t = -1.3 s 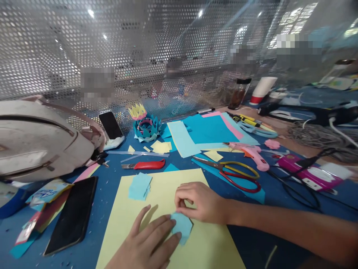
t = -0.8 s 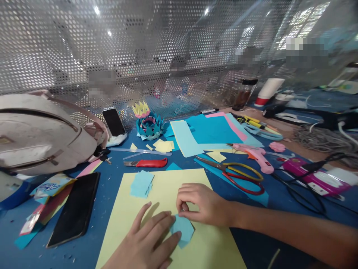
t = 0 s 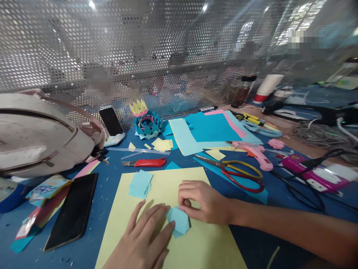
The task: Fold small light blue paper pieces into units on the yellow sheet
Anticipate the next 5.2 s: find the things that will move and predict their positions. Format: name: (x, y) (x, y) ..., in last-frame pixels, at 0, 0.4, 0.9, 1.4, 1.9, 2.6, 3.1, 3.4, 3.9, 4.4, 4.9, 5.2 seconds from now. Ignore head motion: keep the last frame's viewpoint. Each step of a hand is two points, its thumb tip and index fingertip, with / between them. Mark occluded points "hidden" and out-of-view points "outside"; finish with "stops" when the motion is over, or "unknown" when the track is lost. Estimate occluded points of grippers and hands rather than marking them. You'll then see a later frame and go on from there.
small light blue folded paper piece: (178, 221) (179, 222) (177, 213) (179, 237) (178, 230) stops
left hand: (168, 241)/(173, 223) (166, 238)/(174, 223) (165, 237)/(176, 223) (160, 237)/(173, 232) (172, 244)/(177, 231) (168, 243)/(173, 231) (168, 242)/(173, 231) (167, 241)/(173, 231) (167, 240)/(173, 231) (168, 244)/(174, 227) stops
right hand: (180, 206)/(187, 210) (182, 207)/(186, 210) (182, 200)/(189, 204) (177, 220)/(178, 213) (178, 213)/(181, 214) (178, 217)/(182, 218) (179, 219)/(175, 213) (178, 210)/(182, 214) (179, 220)/(180, 214) (181, 219)/(186, 216) (184, 223)/(188, 219) (181, 218)/(179, 215)

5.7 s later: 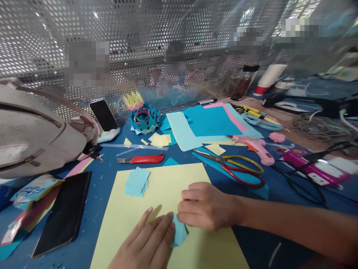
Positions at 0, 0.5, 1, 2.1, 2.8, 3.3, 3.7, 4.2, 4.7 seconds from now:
left hand: (165, 242)/(174, 227) (165, 241)/(174, 226) (170, 242)/(176, 228) (172, 247)/(177, 233) (172, 251)/(176, 233) (170, 255)/(178, 245) (172, 254)/(175, 232) (171, 257)/(176, 234) (175, 264)/(179, 228)
right hand: (179, 212)/(186, 216) (179, 213)/(186, 216) (182, 229)/(183, 220) (180, 237)/(169, 217) (187, 230)/(183, 217) (176, 216)/(176, 216) (174, 219)/(179, 218) (184, 223)/(188, 221) (188, 217)/(180, 211)

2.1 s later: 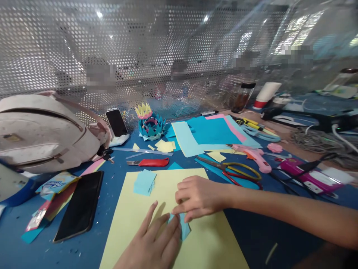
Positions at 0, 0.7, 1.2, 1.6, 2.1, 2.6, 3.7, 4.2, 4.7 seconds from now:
small light blue folded paper piece: (182, 224) (182, 225) (181, 226) (181, 228) (182, 225) (184, 223) (190, 224) stops
left hand: (177, 238)/(181, 228) (177, 242)/(181, 228) (175, 245)/(182, 237) (177, 244)/(179, 226) (176, 247)/(180, 227) (179, 253)/(183, 223) (182, 239)/(184, 222) stops
right hand: (184, 228)/(174, 213) (190, 224)/(187, 214) (180, 213)/(180, 213) (178, 216)/(183, 216) (187, 220)/(191, 218) (191, 214)/(184, 208) (188, 203)/(189, 209) (189, 203)/(187, 209) (189, 206)/(189, 208)

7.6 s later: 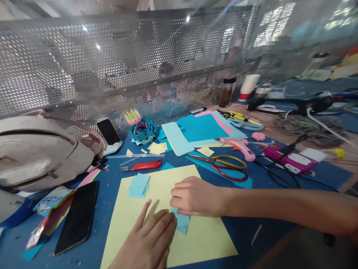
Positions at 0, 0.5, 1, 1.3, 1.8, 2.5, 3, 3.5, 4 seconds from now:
small light blue folded paper piece: (181, 221) (181, 224) (180, 223) (179, 223) (176, 221) (175, 216) (176, 216) (176, 217) (173, 215)
left hand: (169, 238)/(178, 221) (173, 243)/(180, 223) (160, 244)/(178, 232) (162, 247)/(179, 233) (168, 247)/(177, 223) (185, 267)/(180, 218) (177, 235)/(181, 216) (173, 235)/(180, 218) (180, 244)/(180, 215)
right hand: (176, 209)/(180, 204) (173, 201)/(172, 206) (175, 204)/(171, 206) (175, 203)/(168, 204) (178, 206)/(171, 204) (176, 207)/(178, 210) (174, 208)/(174, 207) (172, 205)/(174, 205) (186, 211)/(179, 212)

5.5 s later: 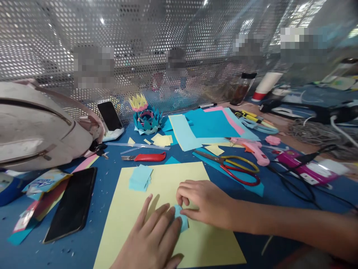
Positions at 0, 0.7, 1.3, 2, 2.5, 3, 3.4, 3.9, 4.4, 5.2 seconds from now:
small light blue folded paper piece: (181, 218) (181, 223) (183, 221) (186, 214) (187, 214) (187, 212) (188, 213) (187, 212) (186, 213) (186, 215)
left hand: (185, 251)/(182, 218) (182, 254)/(181, 224) (182, 254)/(181, 221) (185, 261)/(184, 223) outside/(187, 228) (190, 254)/(185, 226) (181, 227)/(182, 225) (182, 235)/(183, 224) (186, 260)/(186, 224) (180, 244)/(180, 224)
right hand: (181, 211)/(183, 205) (178, 209)/(185, 212) (188, 211)/(192, 215) (184, 202)/(183, 200) (187, 200)/(186, 205) (184, 200)/(185, 201) (189, 197)/(187, 203) (188, 201)/(196, 206) (183, 202)/(185, 203) (189, 211)/(190, 212)

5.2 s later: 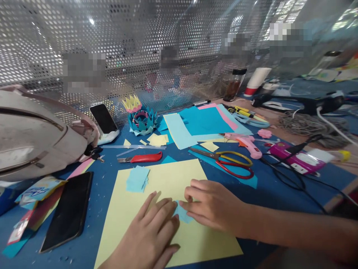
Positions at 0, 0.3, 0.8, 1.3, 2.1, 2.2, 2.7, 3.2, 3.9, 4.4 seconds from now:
small light blue folded paper piece: (183, 212) (183, 212) (186, 214) (186, 215) (183, 206) (183, 207) (180, 207) stops
left hand: (178, 241)/(178, 222) (178, 244)/(179, 223) (180, 252)/(183, 226) (178, 254)/(182, 223) (180, 256)/(188, 220) (180, 254)/(189, 219) (169, 206)/(171, 207) (168, 194)/(174, 199) (164, 195)/(168, 199) (167, 198)/(171, 200)
right hand: (186, 208)/(187, 209) (190, 214)/(183, 207) (193, 208)/(192, 213) (191, 226)/(184, 209) (181, 198)/(177, 197) (177, 207)/(175, 202) (171, 199)/(175, 195) (180, 196)/(183, 197) (181, 194)/(184, 197) (180, 195)/(187, 196)

